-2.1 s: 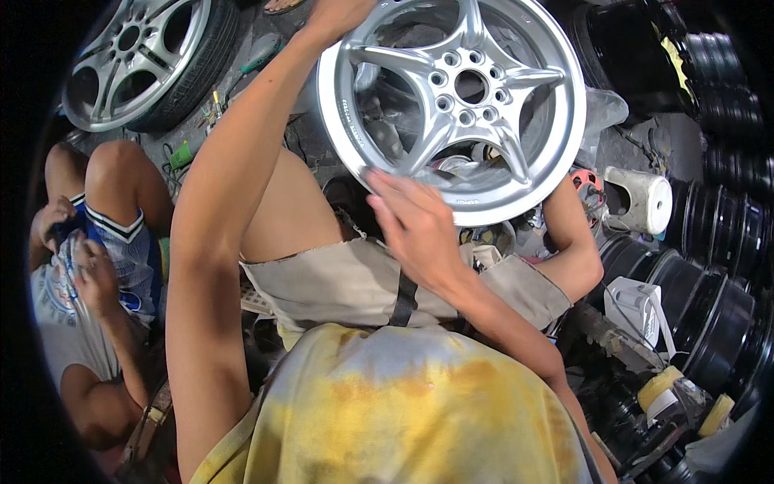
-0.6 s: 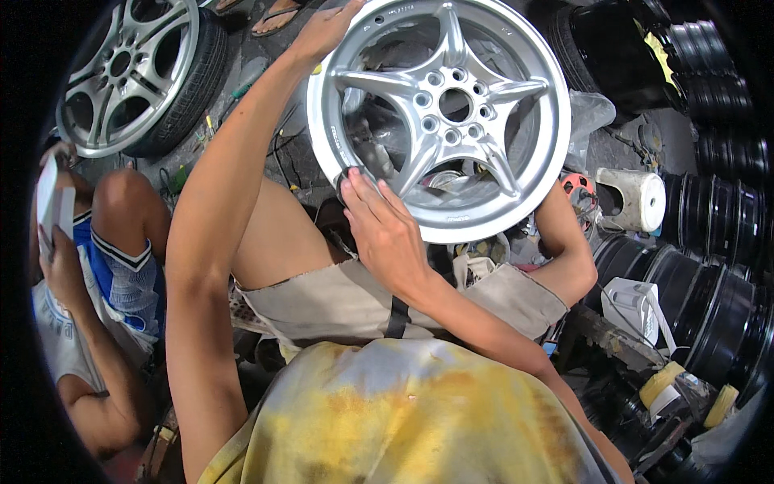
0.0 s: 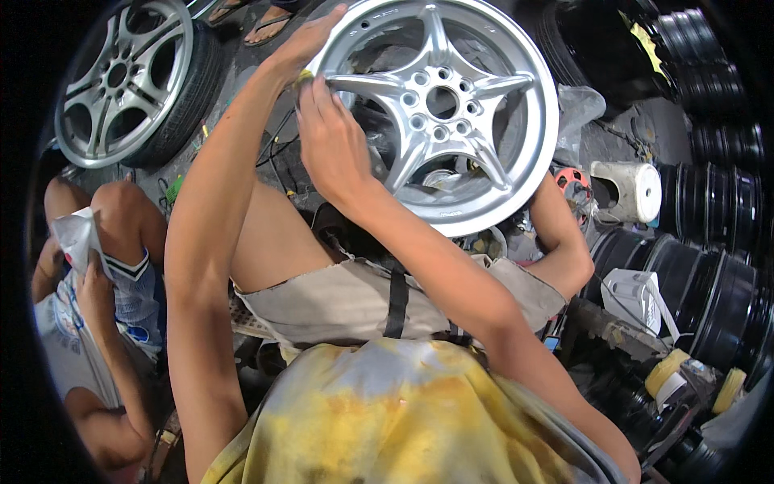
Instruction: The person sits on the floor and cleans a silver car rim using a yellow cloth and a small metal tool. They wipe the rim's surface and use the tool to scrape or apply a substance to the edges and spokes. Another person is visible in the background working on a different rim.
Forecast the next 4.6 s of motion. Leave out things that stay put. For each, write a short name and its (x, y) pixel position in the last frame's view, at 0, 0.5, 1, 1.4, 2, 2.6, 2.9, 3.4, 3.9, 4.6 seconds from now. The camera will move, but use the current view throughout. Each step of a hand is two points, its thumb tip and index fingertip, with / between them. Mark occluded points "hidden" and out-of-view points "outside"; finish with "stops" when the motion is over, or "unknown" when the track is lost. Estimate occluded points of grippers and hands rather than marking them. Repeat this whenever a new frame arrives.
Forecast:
silver five-spoke car rim: (441, 103) (440, 103) (440, 103) (440, 103) (448, 105) (444, 92) (443, 99) (448, 97) (461, 101) (461, 99)
yellow cloth: (304, 76) (330, 16) (374, 201) (490, 190) (291, 114) (289, 97) outside (322, 17) (340, 16) (344, 17)
small metal scraper blade: (305, 85) (306, 102) (466, 212) (547, 132) (553, 76) (519, 117) (501, 191) (478, 203) (412, 195) hidden
left hand: (336, 9)/(350, 22) (341, 29)/outside (388, 254)/(394, 220) (497, 240)/(513, 193) (314, 110)/(291, 114) (325, 64)/(307, 71) (382, 2)/(343, 4) (337, 22)/(325, 14) (368, 7)/(336, 22) (370, 4)/(339, 25)
right hand: (300, 121)/(307, 97) (310, 136)/(312, 127) (473, 236)/(466, 220) (559, 154)/(551, 129) (565, 95)/(560, 74) (522, 127)/(522, 115) (513, 216)/(508, 191) (486, 218)/(484, 212) (428, 206)/(425, 203) (419, 226)/(418, 213)

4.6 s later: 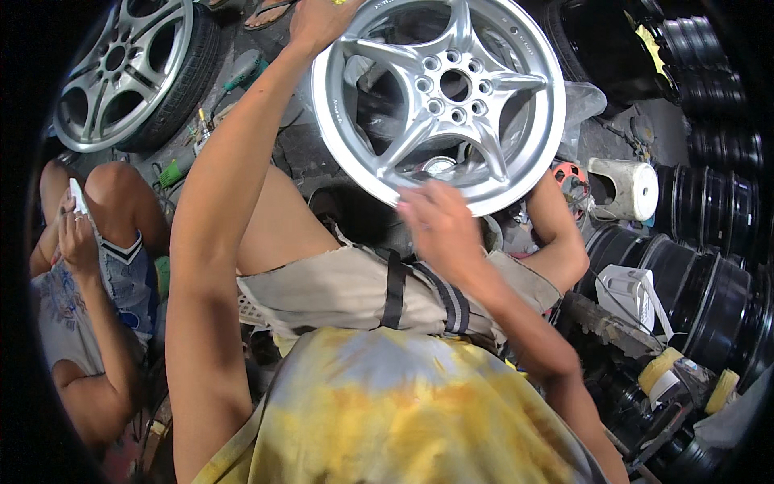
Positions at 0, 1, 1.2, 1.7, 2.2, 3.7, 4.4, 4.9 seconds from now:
yellow cloth: (340, 2) outside (364, 113) (373, 179) (440, 181) (393, 60) (360, 36) (330, 22)
small metal scraper blade: hidden (355, 180) (494, 185) (491, 182) (511, 154) hidden (534, 138) (536, 118)
left hand: outside/(335, 11) (354, 1)/outside (364, 132)/(368, 89) (384, 230)/(408, 194) (435, 210)/(444, 186) (388, 39)/(387, 25) (367, 10)/(351, 6) outside
right hand: (407, 209)/(407, 197) (354, 208)/(360, 191) (499, 204)/(499, 197) (503, 202)/(498, 196) (514, 173)/(514, 163) (531, 176)/(525, 169) (542, 166)/(541, 147) (532, 181)/(535, 161)

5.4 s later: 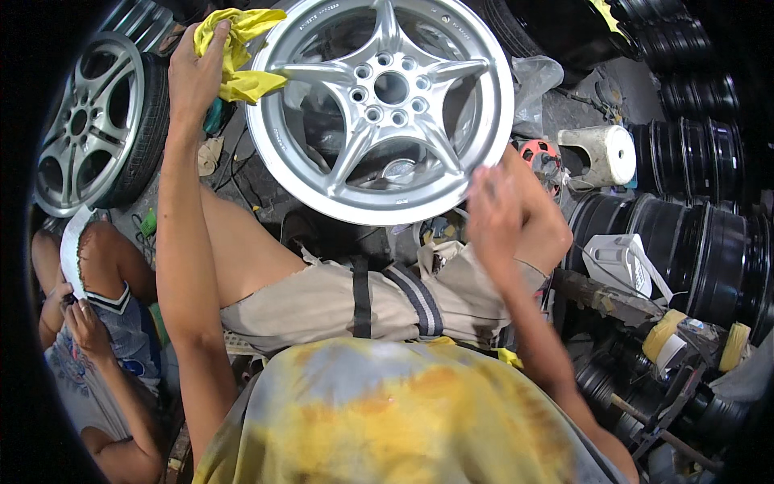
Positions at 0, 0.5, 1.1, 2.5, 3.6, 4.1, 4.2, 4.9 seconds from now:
yellow cloth: (242, 54) (256, 182) (258, 33) (281, 73) (298, 165) (319, 261) (271, 257) (372, 211)
small metal scraper blade: (485, 78) (481, 53) (448, 114) (352, 214) (472, 178) (476, 192) (476, 192) (469, 185)
left hand: (225, 26)/(220, 25) (275, 139)/(268, 155) (293, 27)/(259, 44) (277, 97)/(282, 74) (292, 220)/(328, 192) (326, 262)/(322, 238) (339, 271)/(342, 234) (290, 221)/(302, 184)
right hand: (474, 193)/(479, 172) (486, 67)/(482, 57) (453, 120)/(454, 123) (357, 221)/(358, 210) (476, 207)/(475, 178) (493, 204)/(483, 177) (493, 200)/(483, 176) (485, 205)/(478, 179)

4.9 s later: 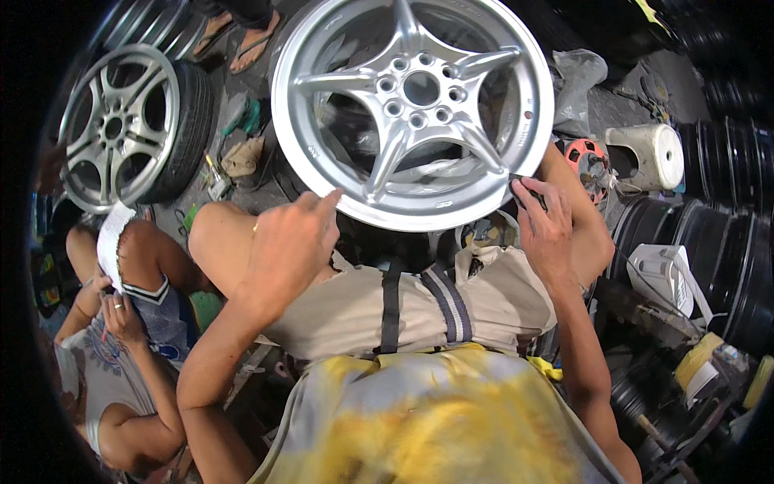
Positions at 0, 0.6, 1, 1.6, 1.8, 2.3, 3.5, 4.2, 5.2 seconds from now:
yellow cloth: (410, 215) (486, 187) (524, 62) (373, 217) (351, 186) (316, 139) (441, 271) (417, 228) (403, 210)
small metal scraper blade: (512, 189) (539, 210) (554, 214) (527, 215) (515, 229) (498, 226) hidden hidden hidden
left hand: (326, 225)/(337, 188) (472, 225)/(500, 188) (537, 97)/(537, 67) (379, 199)/(375, 189) (367, 160)/(358, 164) (327, 80)/(322, 95) (446, 267)/(439, 252) (379, 251)/(415, 226) (389, 232)/(405, 207)
right hand: (528, 211)/(521, 184) (540, 227)/(544, 209) (553, 216)/(554, 202) (525, 218)/(524, 212) (509, 231)/(518, 225) (495, 228)/(502, 221) (507, 282)/(477, 284) (585, 286)/(586, 290) (597, 262)/(598, 260)

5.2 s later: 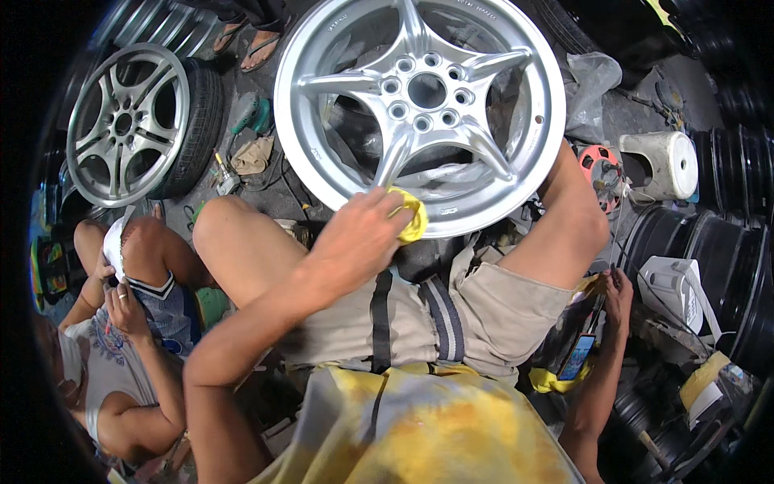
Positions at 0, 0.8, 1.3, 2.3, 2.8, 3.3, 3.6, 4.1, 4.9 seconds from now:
yellow cloth: (408, 214) (417, 52) stops
small metal scraper blade: hidden (679, 269) (547, 218) (554, 252) (536, 210) (508, 206) (498, 212) (496, 230) (549, 221)
brown sandpaper piece with putty: (589, 284) (612, 223) (453, 241) (470, 237) (475, 139) (482, 154) (480, 159) (477, 140) (473, 159)
left hand: (393, 236)/(410, 211) (362, 51)/(362, 32) (438, 171)/(449, 181) (461, 221)/(466, 220) (458, 121)/(463, 137) (468, 138)/(472, 146) (470, 141)/(474, 144) (462, 125)/(469, 132) (473, 181)/(470, 150)
right hand: (608, 273)/(609, 271) (657, 256)/(653, 251) (506, 224)/(501, 221) (535, 254)/(532, 242) (535, 231)/(534, 211) (524, 227)/(526, 210) (514, 232)/(515, 215) (514, 243)/(513, 233) (516, 230)/(521, 218)

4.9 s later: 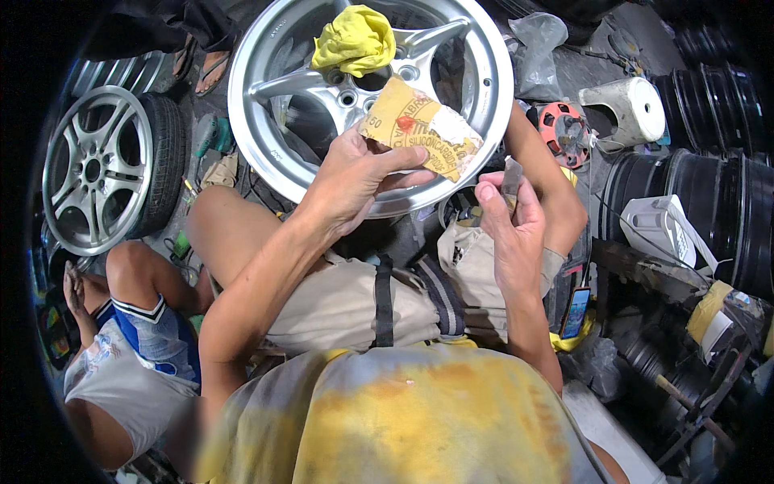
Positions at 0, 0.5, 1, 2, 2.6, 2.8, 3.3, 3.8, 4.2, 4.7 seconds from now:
small metal scraper blade: (512, 177) (527, 167) (441, 185) (451, 162) (460, 161) (446, 156) (442, 174) (432, 176) (435, 171) (436, 170)
brown sandpaper piece with putty: (421, 129) (446, 158) (435, 115) (433, 126) (437, 132) (438, 133) (435, 119) stops
left hand: (426, 150)/(419, 123) (407, 149)/(404, 147) (406, 130)/(402, 121) (402, 134)/(402, 126) (407, 139)/(408, 128) (408, 140)/(409, 129) (407, 138)/(403, 121) stops
right hand: (479, 191)/(483, 179) (498, 180)/(501, 171) (456, 205)/(457, 184) (466, 186)/(466, 160) (463, 181)/(463, 155) (461, 182)/(460, 155) (460, 194)/(457, 170) (453, 198)/(449, 173) (454, 194)/(450, 172) (453, 190)/(447, 172)

